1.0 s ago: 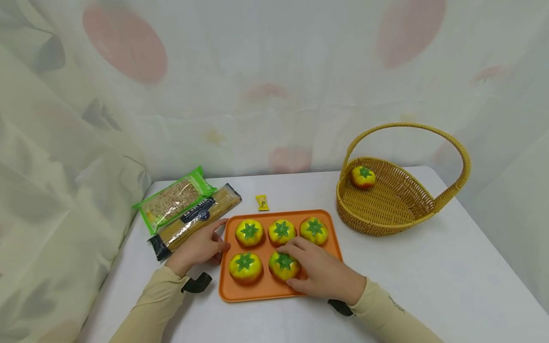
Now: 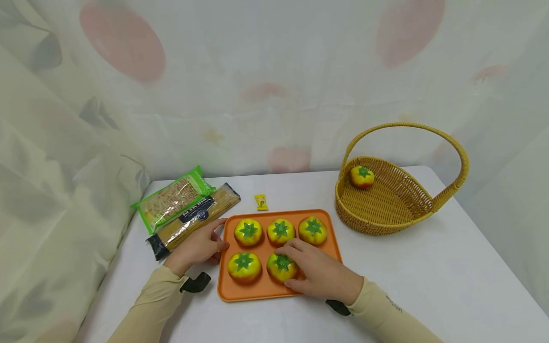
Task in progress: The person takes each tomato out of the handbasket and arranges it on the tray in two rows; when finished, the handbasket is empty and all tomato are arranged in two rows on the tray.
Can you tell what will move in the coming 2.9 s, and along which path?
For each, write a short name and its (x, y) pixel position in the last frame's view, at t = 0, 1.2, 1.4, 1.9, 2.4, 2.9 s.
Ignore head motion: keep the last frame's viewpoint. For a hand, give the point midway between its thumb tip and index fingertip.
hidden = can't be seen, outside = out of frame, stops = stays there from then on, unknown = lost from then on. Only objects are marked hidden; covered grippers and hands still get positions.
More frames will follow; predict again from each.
right hand: (273, 271) (276, 264) (278, 262) (300, 236) (353, 186) (360, 174)

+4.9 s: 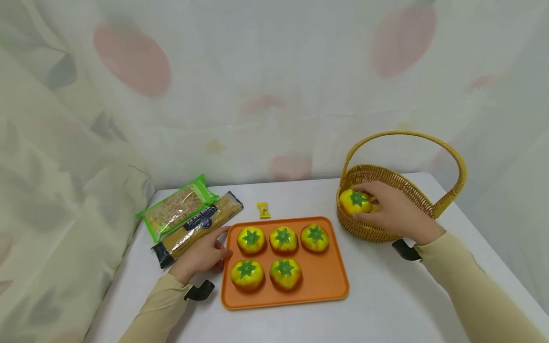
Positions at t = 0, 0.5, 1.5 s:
yellow tomato with green top: (354, 202) (335, 239) (323, 270)
right hand: (349, 203) (327, 241) (313, 273)

